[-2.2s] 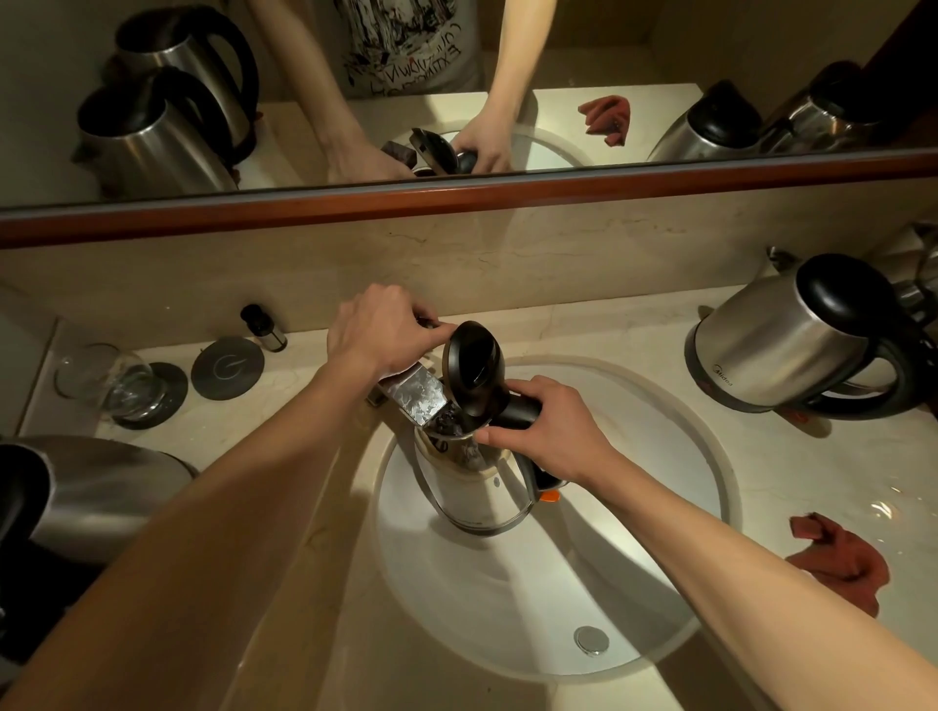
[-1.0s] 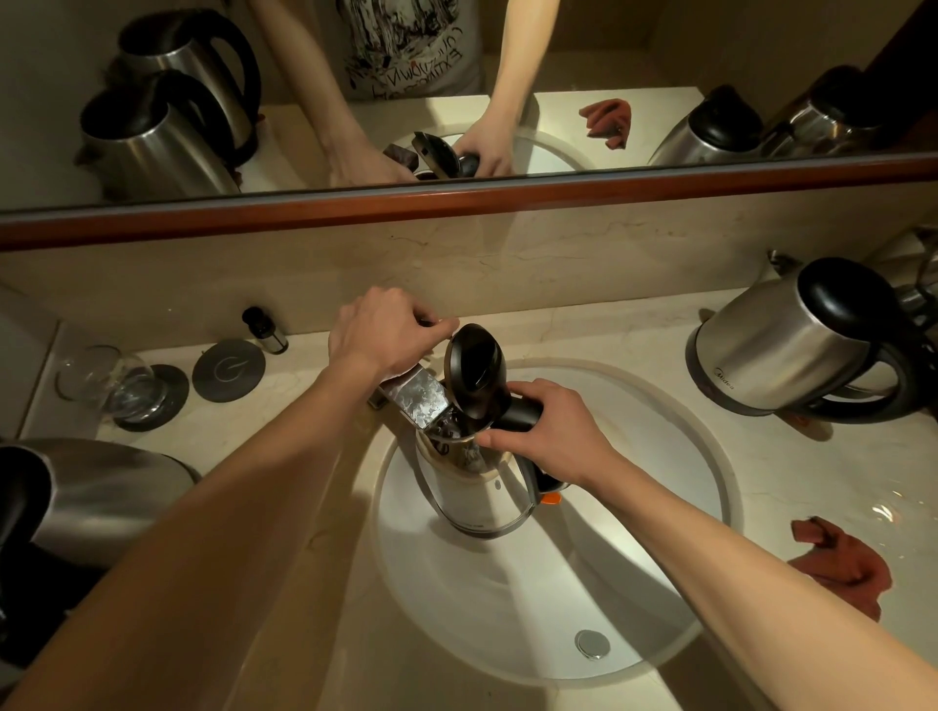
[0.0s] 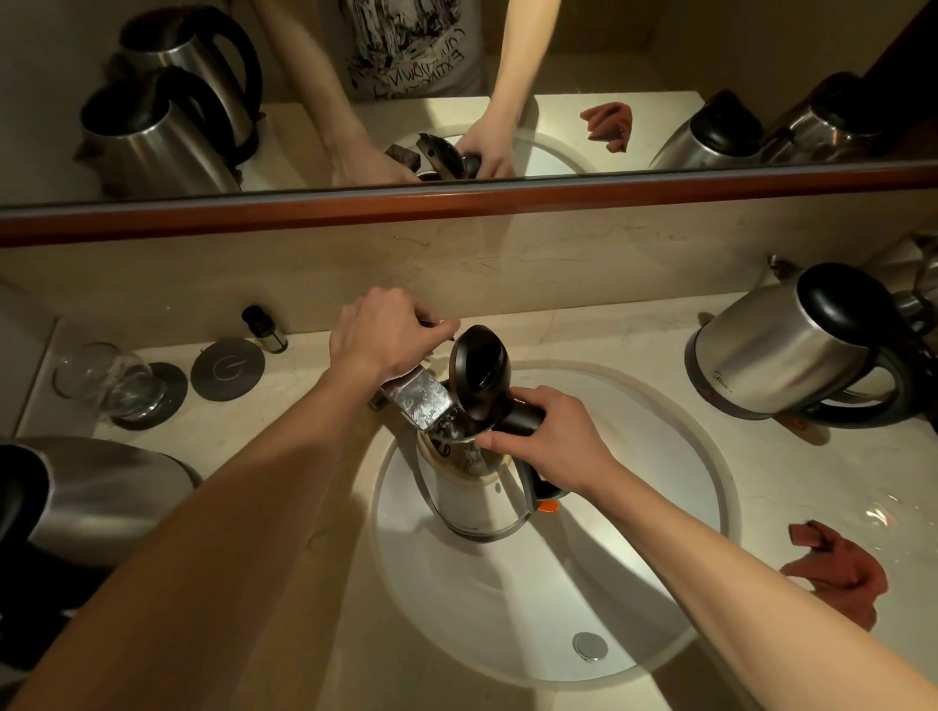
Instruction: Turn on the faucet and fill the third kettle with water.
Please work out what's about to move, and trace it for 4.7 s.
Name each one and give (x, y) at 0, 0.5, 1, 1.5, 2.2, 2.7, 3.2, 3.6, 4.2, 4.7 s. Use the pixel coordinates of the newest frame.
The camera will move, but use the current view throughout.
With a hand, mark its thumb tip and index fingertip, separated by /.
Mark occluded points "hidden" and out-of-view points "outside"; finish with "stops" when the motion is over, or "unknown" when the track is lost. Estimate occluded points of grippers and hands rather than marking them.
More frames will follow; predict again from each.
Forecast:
right hand: (477, 437)/(486, 398) (481, 450)/(483, 404) (486, 453)/(500, 408) (487, 457)/(494, 407) (489, 461)/(491, 410) (491, 455)/(494, 408) (488, 455)/(491, 408) (488, 448)/(491, 402) (481, 434)/(486, 392) (485, 440)/(489, 395)

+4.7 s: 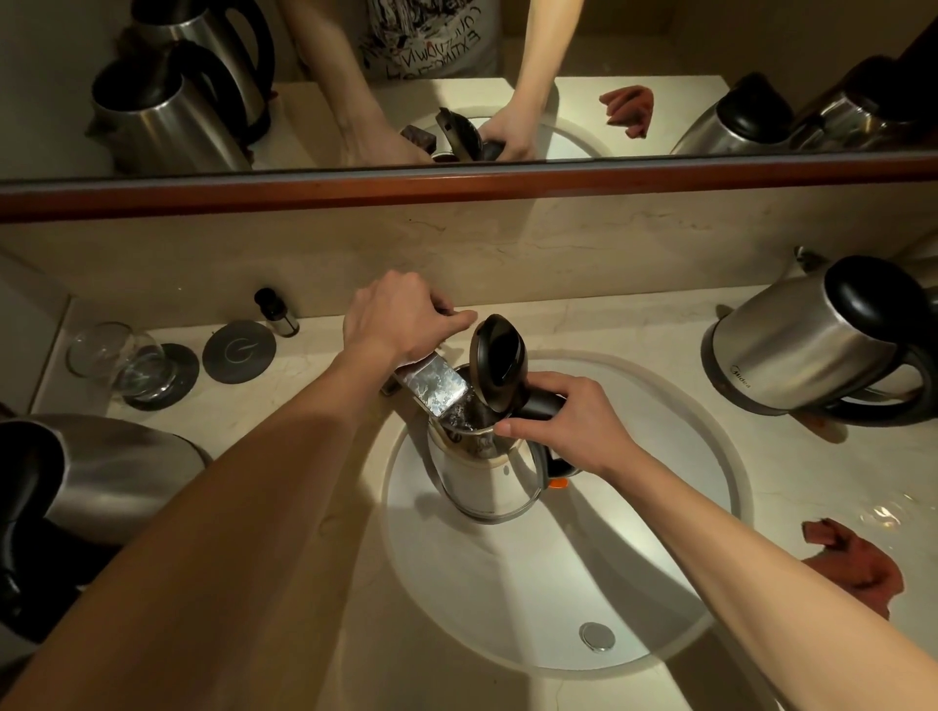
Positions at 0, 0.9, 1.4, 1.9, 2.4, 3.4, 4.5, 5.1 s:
polished steel kettle with black lid: (487, 449) (486, 453) (485, 453) (485, 452) (486, 453) (488, 455) (495, 460) (593, 458)
chrome faucet handle: hidden (439, 310) (441, 310) (440, 310) (441, 310) (440, 311) (436, 316) (431, 329)
left hand: (476, 302)/(450, 311) (474, 303)/(446, 315) (475, 302)/(447, 313) (475, 301)/(447, 311) (475, 302)/(447, 313) (475, 303)/(444, 316) (465, 304)/(454, 300) (625, 400)/(621, 320)
right hand: (497, 429)/(502, 383) (490, 434)/(497, 387) (489, 435)/(497, 387) (491, 433)/(497, 386) (489, 432)/(495, 384) (492, 438)/(498, 386) (505, 450)/(517, 396) (600, 456)/(621, 387)

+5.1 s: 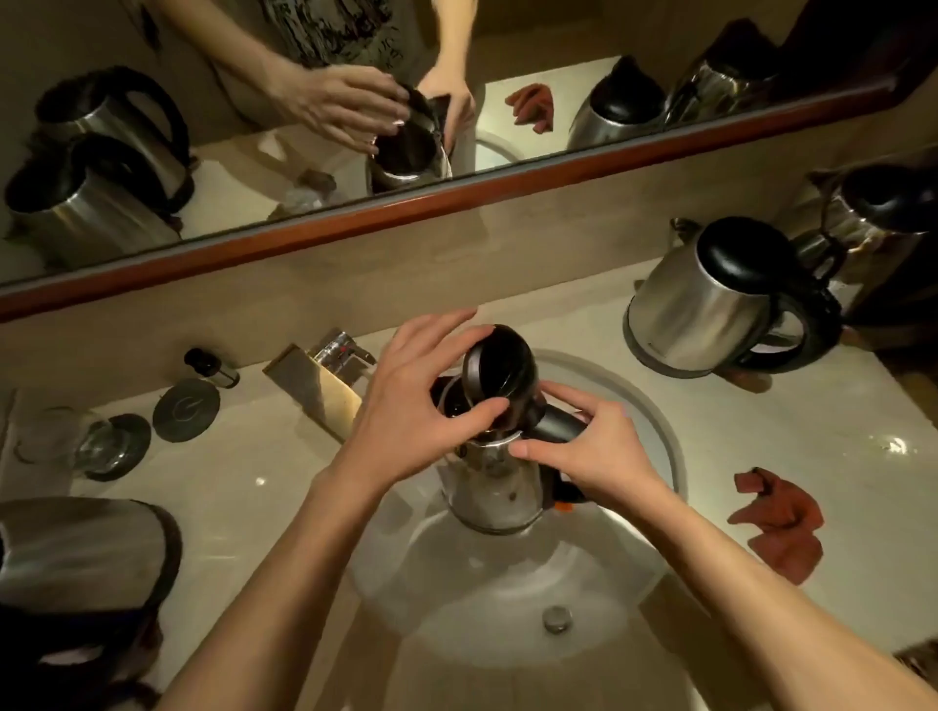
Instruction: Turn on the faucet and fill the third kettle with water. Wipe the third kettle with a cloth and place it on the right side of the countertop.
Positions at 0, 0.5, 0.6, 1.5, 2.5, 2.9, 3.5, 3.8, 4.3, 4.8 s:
polished steel kettle with black lid: (495, 454) (828, 416) outside outside outside outside outside outside outside outside
red cloth: (781, 522) (781, 522) (781, 522) (781, 522) (850, 495) outside outside (876, 534) outside (831, 555)
left hand: (501, 398)/(491, 324) (741, 389)/(724, 315) (823, 388)/(801, 301) outside/(843, 446) (856, 490)/(860, 474) outside outside outside/(871, 491) outside (890, 566)/(864, 533)
right hand: (505, 451)/(531, 380) (746, 442)/(780, 347) (816, 440)/(859, 342) outside outside outside outside outside outside outside

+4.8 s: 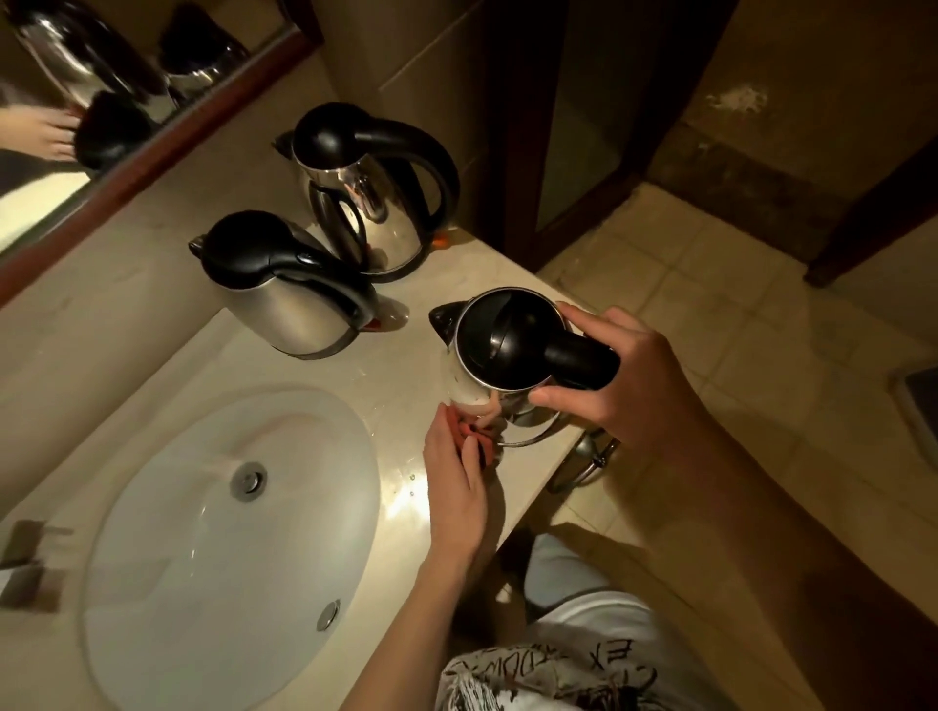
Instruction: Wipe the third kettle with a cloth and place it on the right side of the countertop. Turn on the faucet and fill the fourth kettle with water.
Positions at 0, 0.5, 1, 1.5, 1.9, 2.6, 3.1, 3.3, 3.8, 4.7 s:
polished steel kettle with black lid: (513, 367) (510, 364) (506, 362) (469, 298) (466, 279) (504, 286) stops
left hand: (473, 430)/(469, 408) (541, 423)/(441, 340) (543, 404)/(442, 321) (497, 317)/(419, 235) (486, 297)/(410, 203) (53, 604)/outside outside outside outside outside
right hand: (532, 398)/(556, 308) (515, 410)/(555, 302) (502, 388)/(539, 284) (458, 289)/(488, 190) (450, 271)/(478, 184) (57, 603)/(82, 447) outside outside outside outside

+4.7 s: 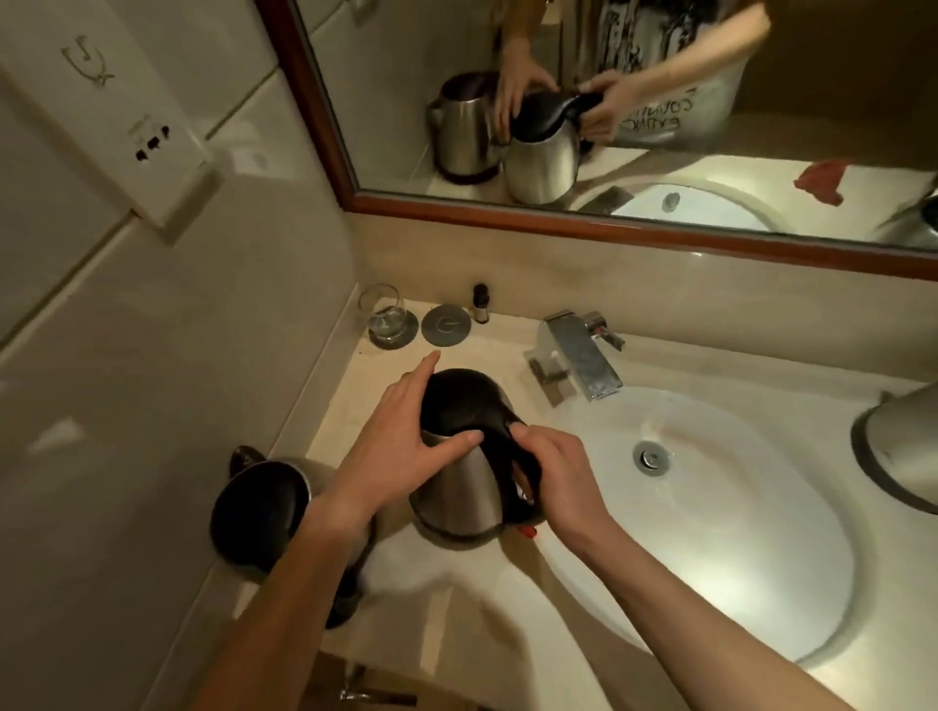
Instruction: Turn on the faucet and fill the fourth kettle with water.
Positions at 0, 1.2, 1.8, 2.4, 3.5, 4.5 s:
brushed steel kettle with black lid: (469, 454) (618, 473) (600, 459) (604, 445) (607, 457) (606, 459)
left hand: (483, 430)/(438, 344) (638, 358)/(621, 332) (635, 337)/(629, 329) (640, 327)/(626, 329) stops
right hand: (511, 421)/(526, 471) (660, 447)/(677, 488) (651, 431)/(653, 473) (634, 416)/(654, 399) (631, 433)/(645, 405) (632, 435)/(646, 409)

